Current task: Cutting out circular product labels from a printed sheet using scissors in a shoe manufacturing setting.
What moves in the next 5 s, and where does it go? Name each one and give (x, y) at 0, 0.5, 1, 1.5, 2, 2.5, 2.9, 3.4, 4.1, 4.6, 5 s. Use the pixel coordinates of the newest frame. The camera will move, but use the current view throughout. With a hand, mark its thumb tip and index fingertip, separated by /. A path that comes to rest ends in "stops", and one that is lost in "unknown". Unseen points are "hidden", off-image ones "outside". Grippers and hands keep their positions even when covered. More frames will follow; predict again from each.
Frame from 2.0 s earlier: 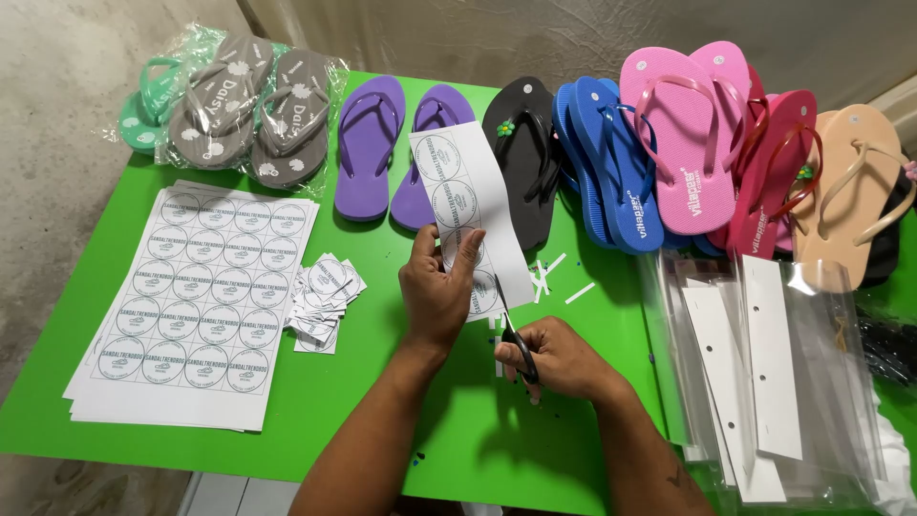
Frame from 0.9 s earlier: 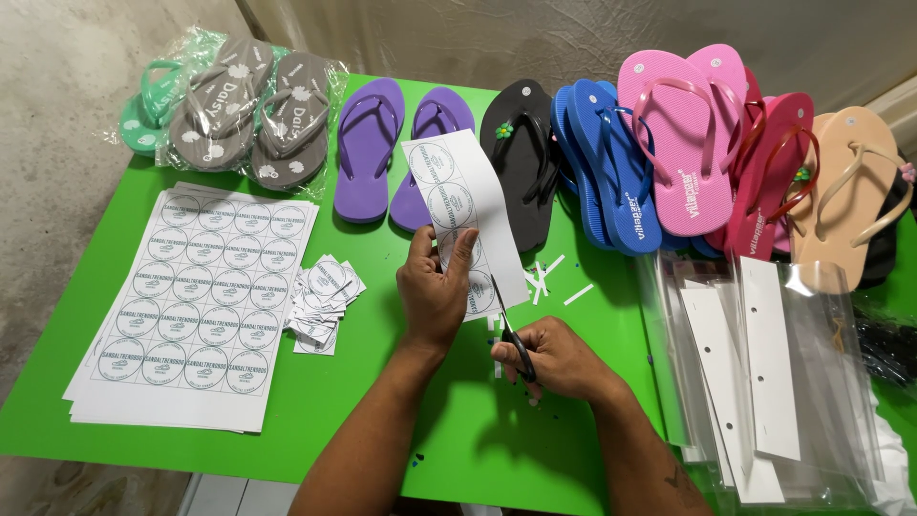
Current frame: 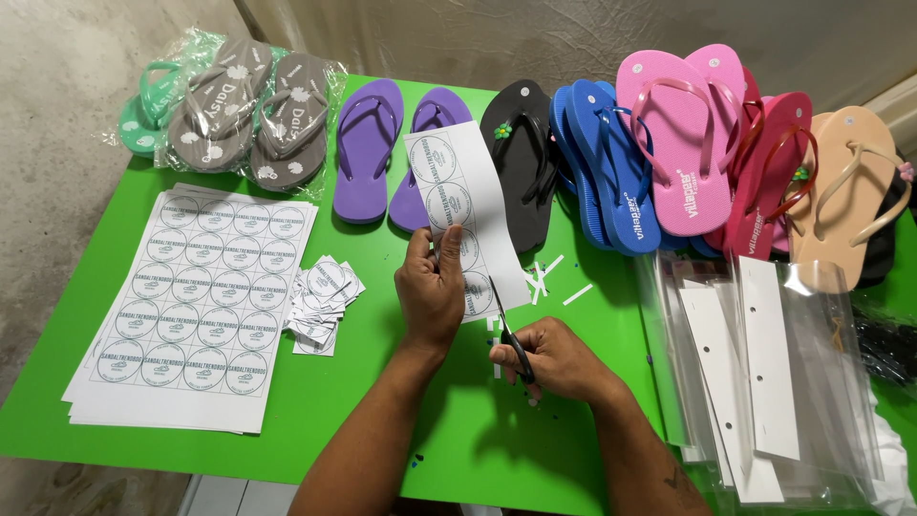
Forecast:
white paper strip with circular labels: (468, 221) (480, 226) (477, 227) (476, 226) (475, 227) (486, 229) (486, 230) (484, 229) (468, 245) (482, 246) (483, 246)
left hand: (455, 231)/(455, 252) (465, 239)/(467, 257) (463, 239)/(467, 256) (464, 238)/(465, 256) (458, 237)/(460, 264) (469, 240)/(471, 262) (471, 242)/(470, 270) (469, 242)/(470, 269) (443, 226)/(444, 248) (455, 233)/(454, 247) (456, 236)/(455, 249)

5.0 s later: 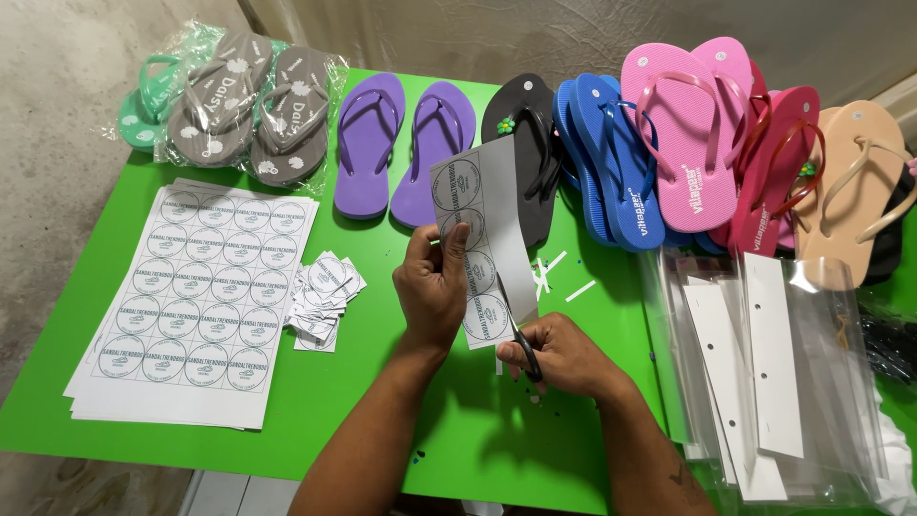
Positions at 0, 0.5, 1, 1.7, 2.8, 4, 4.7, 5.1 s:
left hand: (458, 232)/(457, 246) (456, 230)/(455, 246) (455, 229)/(454, 243) (451, 226)/(453, 243) (464, 235)/(465, 247) (474, 241)/(474, 253) stops

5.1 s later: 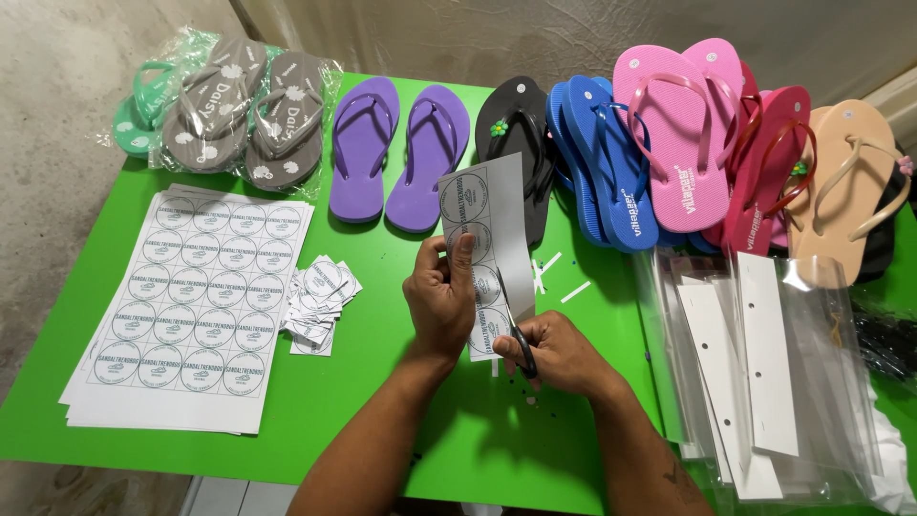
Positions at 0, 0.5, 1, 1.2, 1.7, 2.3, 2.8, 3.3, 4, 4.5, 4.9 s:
white paper strip with circular labels: (489, 257) (489, 257) (479, 261) (479, 261) (494, 272) (489, 268) (487, 268) (484, 267) (496, 273) stops
left hand: (467, 242)/(468, 256) (463, 242)/(465, 254) (457, 230)/(452, 253) (449, 228)/(451, 249) (469, 240)/(469, 255) (462, 237)/(462, 256) (460, 236)/(460, 255) (461, 235)/(461, 254) (472, 241)/(474, 257) stops
right hand: (491, 342)/(511, 375) (490, 341)/(512, 376) (488, 346)/(513, 377) (488, 348)/(511, 378) (492, 344)/(513, 376) (492, 342)/(511, 375) (491, 343)/(510, 376) (490, 342)/(510, 376) (493, 338)/(523, 373) stops

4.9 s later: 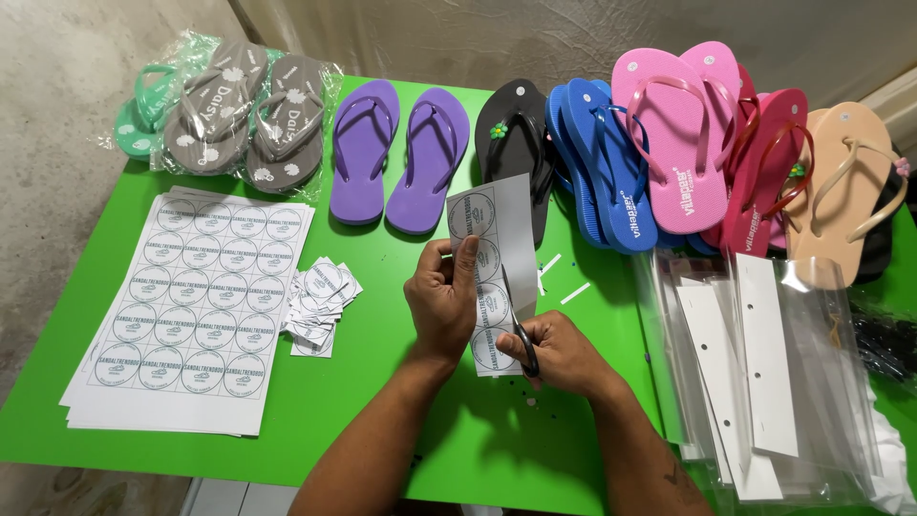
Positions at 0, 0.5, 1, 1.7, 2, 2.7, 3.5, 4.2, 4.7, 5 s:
white paper strip with circular labels: (496, 275) (496, 275) (495, 274) (486, 282) (496, 292) (494, 291) (492, 289) (493, 289) (496, 292) (505, 300)

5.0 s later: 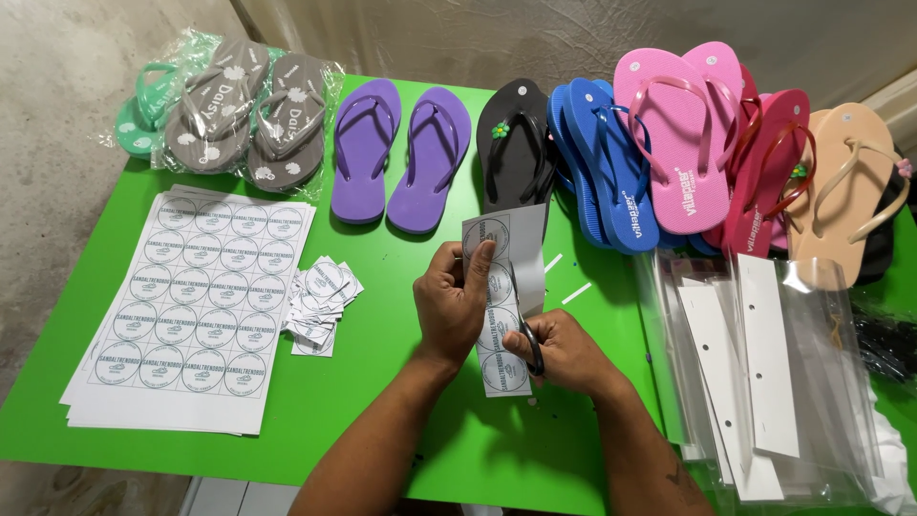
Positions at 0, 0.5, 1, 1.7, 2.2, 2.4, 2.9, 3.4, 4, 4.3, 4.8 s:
left hand: (489, 246)/(486, 269) (485, 244)/(485, 266) (484, 245)/(483, 267) (485, 244)/(484, 266) (478, 234)/(475, 258) (469, 234)/(470, 257) (486, 245)/(485, 268) (485, 243)/(484, 267) stops

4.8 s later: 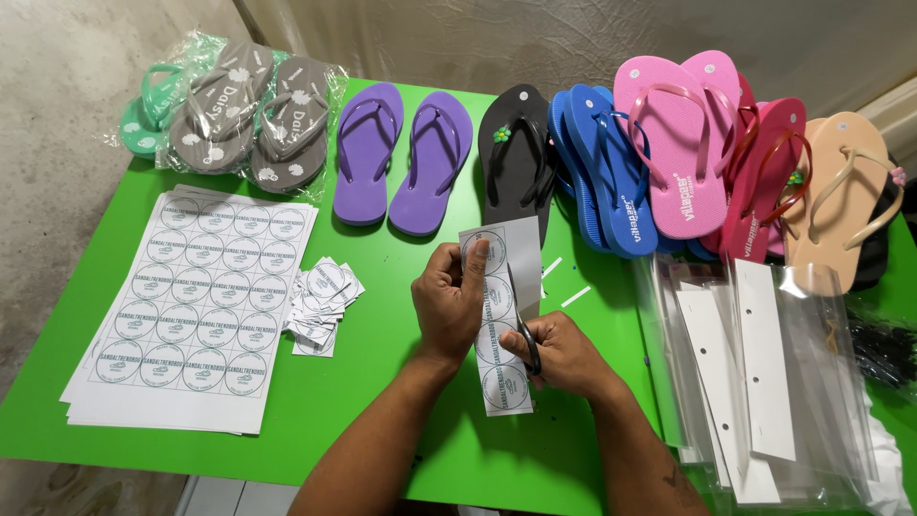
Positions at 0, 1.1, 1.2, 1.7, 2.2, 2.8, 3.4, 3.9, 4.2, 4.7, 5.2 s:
left hand: (481, 244)/(480, 269) (501, 256)/(494, 278) (499, 254)/(492, 276) (498, 254)/(491, 278) (498, 253)/(491, 277) (494, 254)/(487, 277) (499, 253)/(494, 274) (509, 261)/(502, 279) stops

